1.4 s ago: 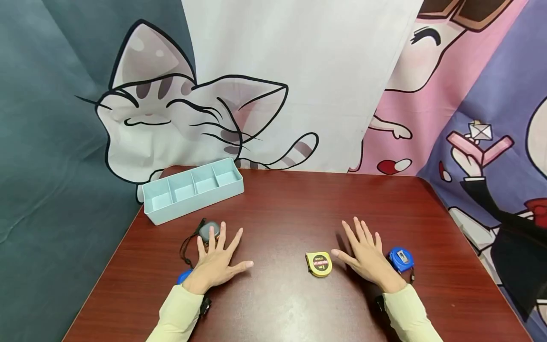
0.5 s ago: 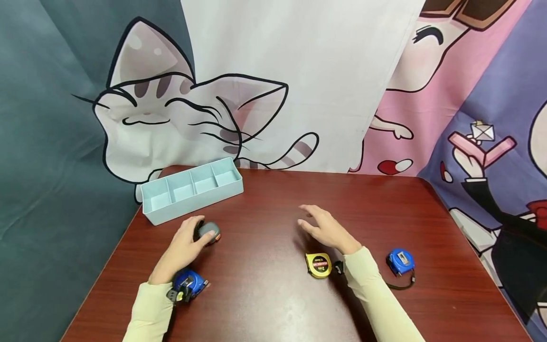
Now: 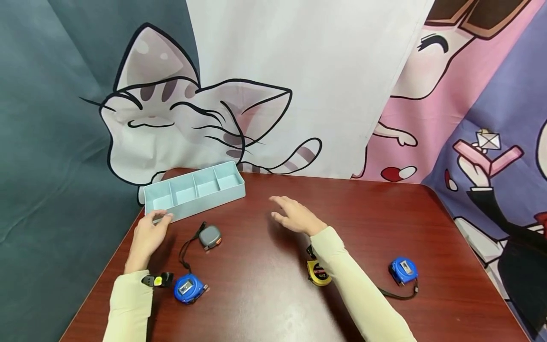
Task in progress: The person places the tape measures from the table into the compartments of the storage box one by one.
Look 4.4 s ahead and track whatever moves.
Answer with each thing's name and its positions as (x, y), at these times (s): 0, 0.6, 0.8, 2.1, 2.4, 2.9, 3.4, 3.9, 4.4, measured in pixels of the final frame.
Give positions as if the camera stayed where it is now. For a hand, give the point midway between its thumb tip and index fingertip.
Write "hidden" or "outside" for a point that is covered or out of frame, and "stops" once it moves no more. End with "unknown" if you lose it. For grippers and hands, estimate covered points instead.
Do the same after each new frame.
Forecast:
light blue four-compartment storage box: (195, 193) (195, 193) (195, 192) (211, 201) (228, 203) (254, 205) (276, 205) (289, 205) (294, 207)
left hand: (165, 214) (153, 219) (150, 216) (158, 217) (177, 217) (205, 214) (229, 212) (241, 207) (245, 210)
right hand: (269, 207) (245, 193) (241, 192) (254, 204) (270, 209) (297, 219) (321, 222) (334, 213) (340, 217)

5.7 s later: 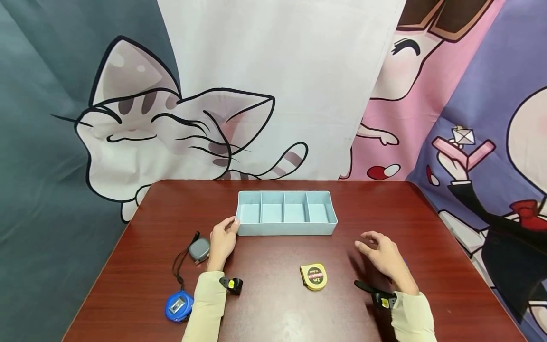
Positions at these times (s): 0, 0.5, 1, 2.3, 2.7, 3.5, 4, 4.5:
blue tape measure with black strap: (393, 267) (391, 265) (390, 264) (389, 263) (389, 262) (385, 255) (383, 250) (380, 243)
right hand: (358, 241) (375, 255) (382, 265) (383, 267) (383, 266) (378, 255) (377, 247) (374, 240)

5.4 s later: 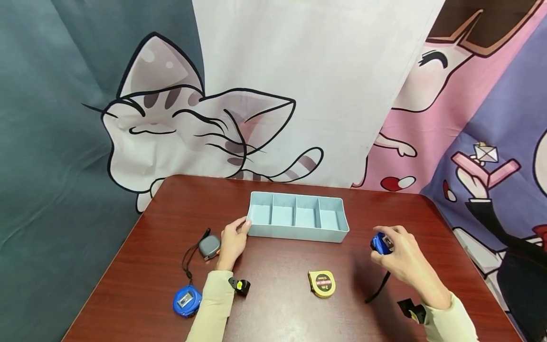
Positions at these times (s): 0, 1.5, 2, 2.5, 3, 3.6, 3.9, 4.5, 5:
blue tape measure with black strap: (381, 244) (351, 224) (338, 217) (328, 214) (311, 208) (301, 205) (308, 204) (319, 195) (327, 184)
right hand: (374, 243) (343, 224) (331, 219) (319, 215) (303, 211) (294, 208) (299, 207) (312, 199) (319, 187)

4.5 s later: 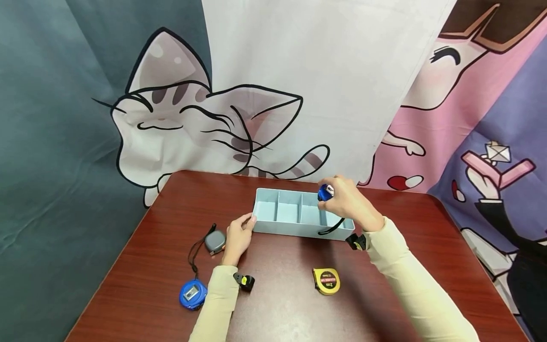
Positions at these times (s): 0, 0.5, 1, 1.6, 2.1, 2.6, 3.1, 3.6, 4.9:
blue tape measure with black strap: (326, 193) (333, 182) (335, 174) (336, 174) (332, 183) (331, 193) (332, 199) (332, 202) (331, 211)
right hand: (318, 197) (325, 185) (329, 176) (330, 177) (326, 186) (325, 197) (327, 203) (327, 205) (328, 213)

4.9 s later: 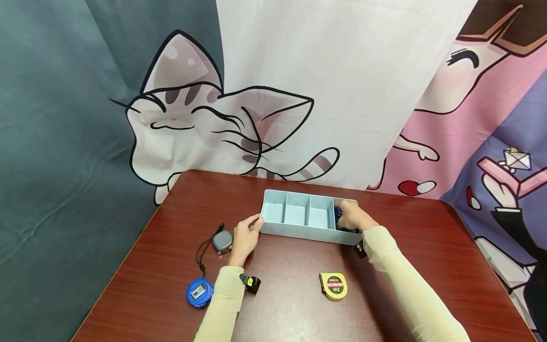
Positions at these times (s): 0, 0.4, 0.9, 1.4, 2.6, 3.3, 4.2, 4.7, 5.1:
right hand: (337, 217) (338, 215) (337, 217) (339, 217) (335, 225) (324, 272) (320, 295) stops

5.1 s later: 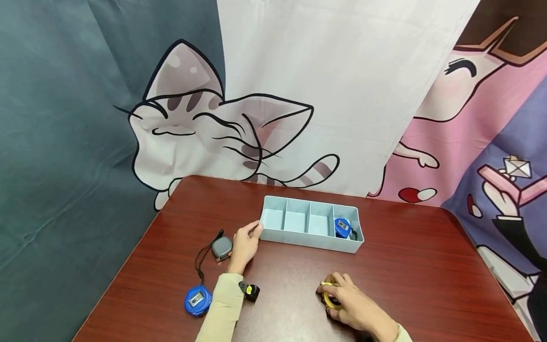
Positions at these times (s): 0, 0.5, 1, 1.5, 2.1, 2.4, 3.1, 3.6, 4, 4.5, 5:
yellow tape measure: (332, 295) (331, 292) (331, 287) (328, 276) (324, 266) (323, 260) (321, 248) (321, 239) (318, 230) (319, 225) (320, 215)
right hand: (323, 304) (321, 300) (320, 294) (316, 284) (312, 273) (311, 265) (310, 253) (310, 245) (309, 232) (314, 227) (314, 218)

